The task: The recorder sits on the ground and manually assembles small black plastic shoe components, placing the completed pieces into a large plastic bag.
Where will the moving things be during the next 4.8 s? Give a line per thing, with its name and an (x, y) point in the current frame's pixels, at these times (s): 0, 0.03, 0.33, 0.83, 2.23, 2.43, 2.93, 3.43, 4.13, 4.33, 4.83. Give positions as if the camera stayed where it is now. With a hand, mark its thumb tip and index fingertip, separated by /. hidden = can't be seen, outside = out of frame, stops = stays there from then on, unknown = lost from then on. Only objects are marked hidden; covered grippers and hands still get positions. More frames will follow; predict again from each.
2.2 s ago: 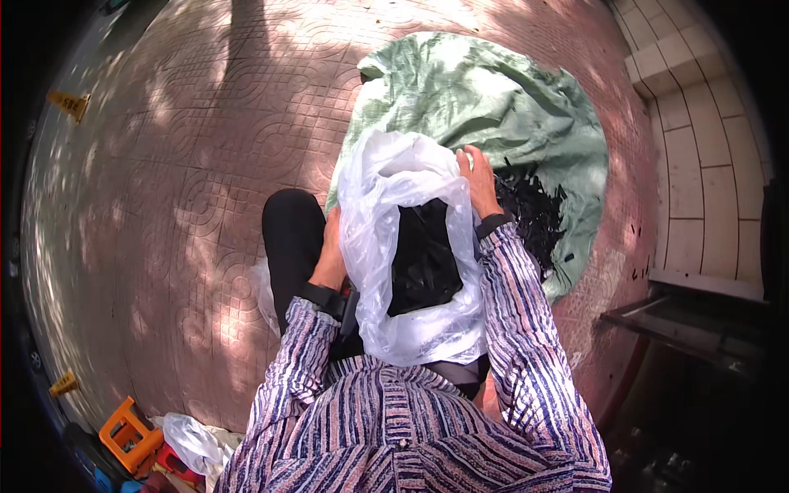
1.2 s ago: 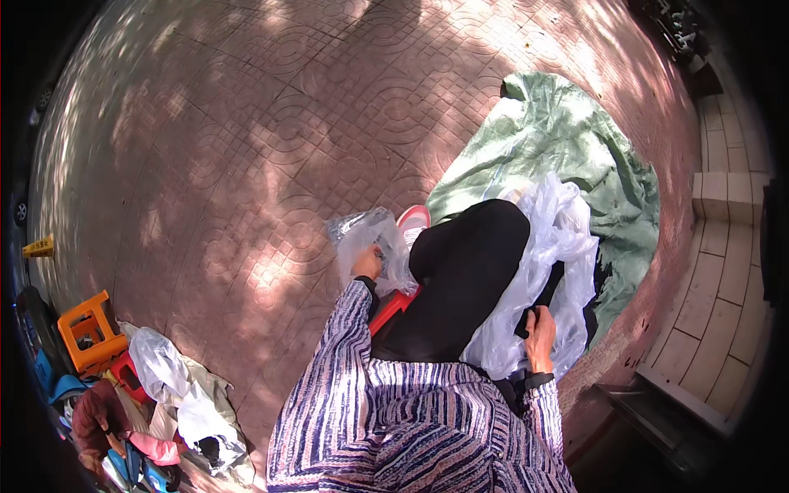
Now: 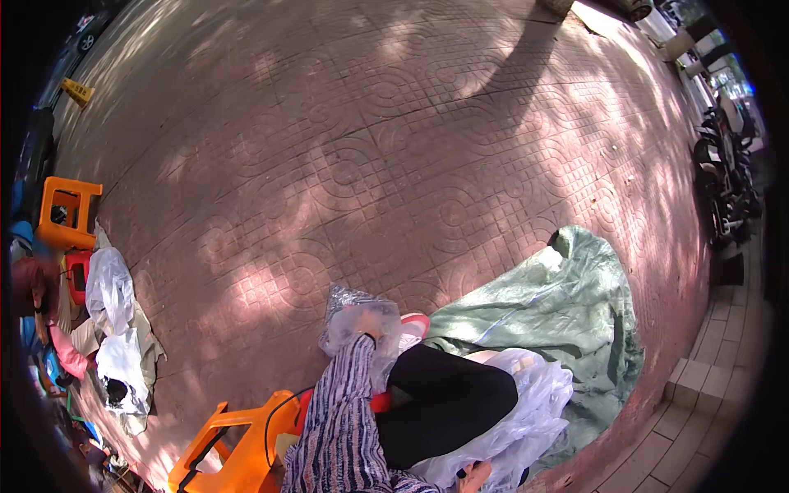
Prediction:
handful of small metal buckles: hidden hidden (360, 331) (365, 327) (437, 463) (444, 462) (447, 452) (433, 473) (438, 482) (442, 478) (434, 472)
black shoe strap: (462, 473) (461, 472) (464, 461) (485, 447) (458, 487) (464, 491) (484, 491) (469, 485) (468, 482) (473, 477) (467, 472)
left hand: (382, 322)/(382, 319) (375, 323)/(375, 321) (363, 309)/(366, 312) (377, 312)/(376, 320) (462, 451)/(453, 463) (468, 450)/(464, 460) (466, 445)/(464, 455) (458, 471)/(464, 470) (458, 481)/(463, 474) (461, 476)/(468, 472) (454, 473)/(458, 467)
right hand: (469, 460)/(472, 458) (466, 458)/(469, 457) (477, 452)/(477, 452) (494, 448)/(494, 445) (456, 484)/(469, 480) (460, 487)/(467, 483) (487, 490)/(520, 484) (467, 489)/(488, 470) (462, 488)/(474, 473) (467, 484)/(473, 470) (464, 476)/(472, 464)

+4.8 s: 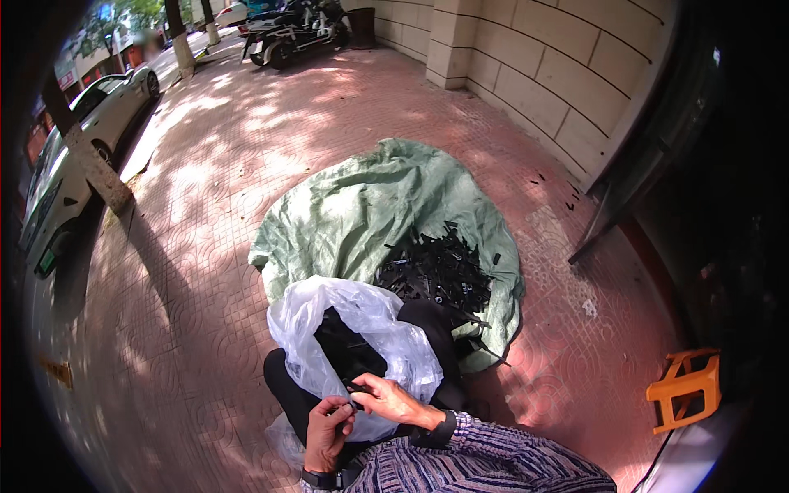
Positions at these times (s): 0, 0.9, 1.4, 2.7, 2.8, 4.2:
black shoe strap: (357, 392) (347, 377) (348, 378) (380, 394) (376, 398) (349, 415)
left hand: (347, 406)/(346, 402) (331, 389)/(338, 395) (332, 386)/(341, 386) (337, 404)/(338, 390) (337, 406)/(339, 392) (352, 422)/(349, 410)
right hand: (355, 397)/(352, 385) (346, 393)/(346, 379) (353, 397)/(353, 383) (379, 399)/(369, 391) (376, 403)/(367, 396) (365, 417)/(364, 414)

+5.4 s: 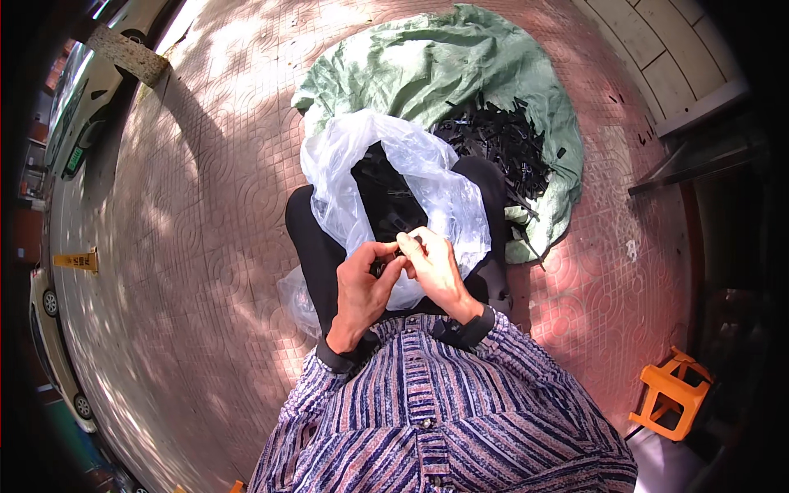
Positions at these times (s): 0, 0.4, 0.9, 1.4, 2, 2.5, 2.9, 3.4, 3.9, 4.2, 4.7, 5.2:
handful of small metal buckles: (377, 267) (372, 262) (369, 264) (371, 259) (360, 262) hidden hidden hidden hidden hidden (369, 275) (350, 293)
black shoe strap: (398, 251) (401, 251) (401, 255) (394, 250) (402, 254) (382, 247) (374, 236) (375, 244) (377, 251) (384, 266) (456, 163) hidden
left hand: (401, 257)/(396, 250) (392, 252)/(397, 246) (393, 256)/(395, 251) (396, 253)/(394, 249) (381, 257)/(387, 249) (379, 250)/(382, 253) (385, 243)/(388, 244) (396, 262)/(395, 262) (390, 261)/(390, 260) (373, 257)/(388, 265) (369, 257)/(384, 250) (349, 268)/(365, 266)
right hand: (402, 237)/(402, 249) (407, 234)/(403, 248) (407, 237)/(403, 255) (395, 262)/(391, 252) (398, 260)/(402, 241) (385, 255)/(385, 242) (389, 234)/(384, 226) (387, 241)/(386, 244) (392, 248)/(396, 257) (389, 264)/(392, 285) (466, 181)/(471, 170) (403, 228)/(411, 221)

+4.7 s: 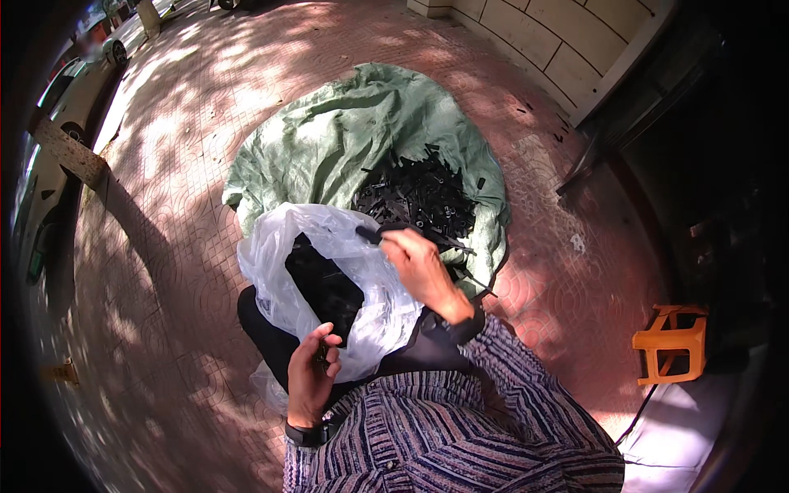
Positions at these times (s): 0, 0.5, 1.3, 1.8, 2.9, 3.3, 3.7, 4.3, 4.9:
handful of small metal buckles: (323, 355) (311, 374) (314, 359) (319, 354) (311, 357) (316, 360) (314, 363) (323, 352) (318, 348)
black shoe strap: hidden hidden (353, 303) (336, 331) (337, 345) (333, 348) (331, 351) (333, 335) (338, 326)
left hand: (318, 339)/(330, 330) (303, 353)/(318, 347) (310, 338)/(322, 327) (319, 332)/(324, 321) (322, 344)/(327, 330) (337, 355)/(337, 340) (343, 356)/(339, 343) (341, 340)/(334, 330) (334, 334)/(332, 328)
right hand: (385, 249)/(388, 237) (348, 301)/(353, 294) (354, 308)/(350, 304) (343, 339)/(336, 334) (347, 344)/(342, 342) (343, 343)/(341, 340) (348, 349)/(348, 351) (331, 336)/(339, 327) (337, 313)/(339, 328)

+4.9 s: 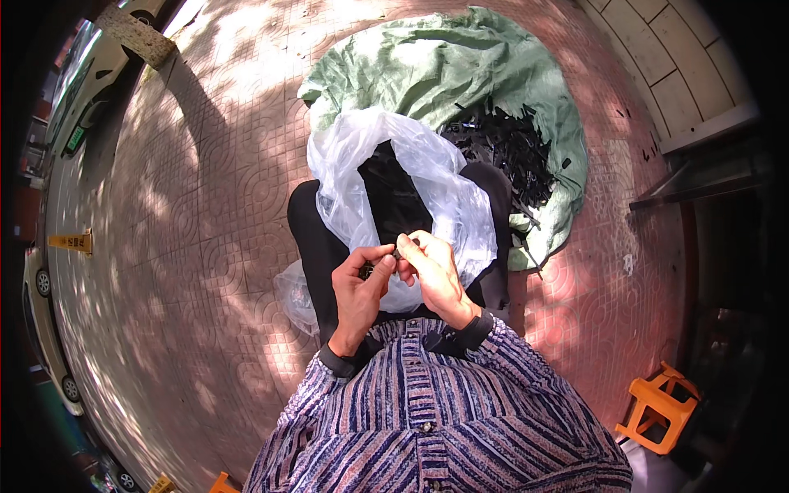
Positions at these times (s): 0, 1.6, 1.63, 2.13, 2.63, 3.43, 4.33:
handful of small metal buckles: (369, 270) (366, 270) (366, 271) (374, 270) (380, 265) (386, 272) (357, 274)
black shoe strap: (398, 251) (411, 268) (411, 268) (410, 269) (411, 259) (413, 268) hidden
left hand: (392, 259)/(392, 252) (381, 269)/(392, 258) (383, 270)/(394, 259) (398, 274)/(402, 261) (406, 262)/(406, 257) (417, 271)/(419, 259) (350, 248)/(370, 251)
right hand: (403, 237)/(397, 254) (403, 268)/(401, 245) (403, 269)/(401, 245) (410, 269)/(404, 251) (413, 248)/(400, 250) (421, 267)/(414, 272) (415, 240)/(401, 231)

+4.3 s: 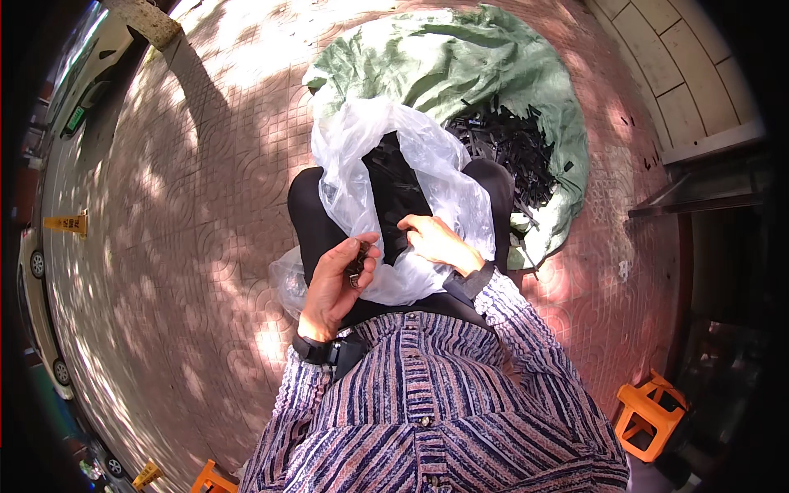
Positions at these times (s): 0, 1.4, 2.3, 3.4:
handful of small metal buckles: (356, 265) (362, 261) (376, 269) (387, 260)
left hand: (351, 238)/(371, 242) (377, 247)/(382, 234) (399, 258)/(406, 255) (411, 257)/(405, 249)
right hand: (416, 233)/(402, 223) (414, 261)/(406, 256) (416, 259)/(415, 257) (409, 246)/(413, 240)

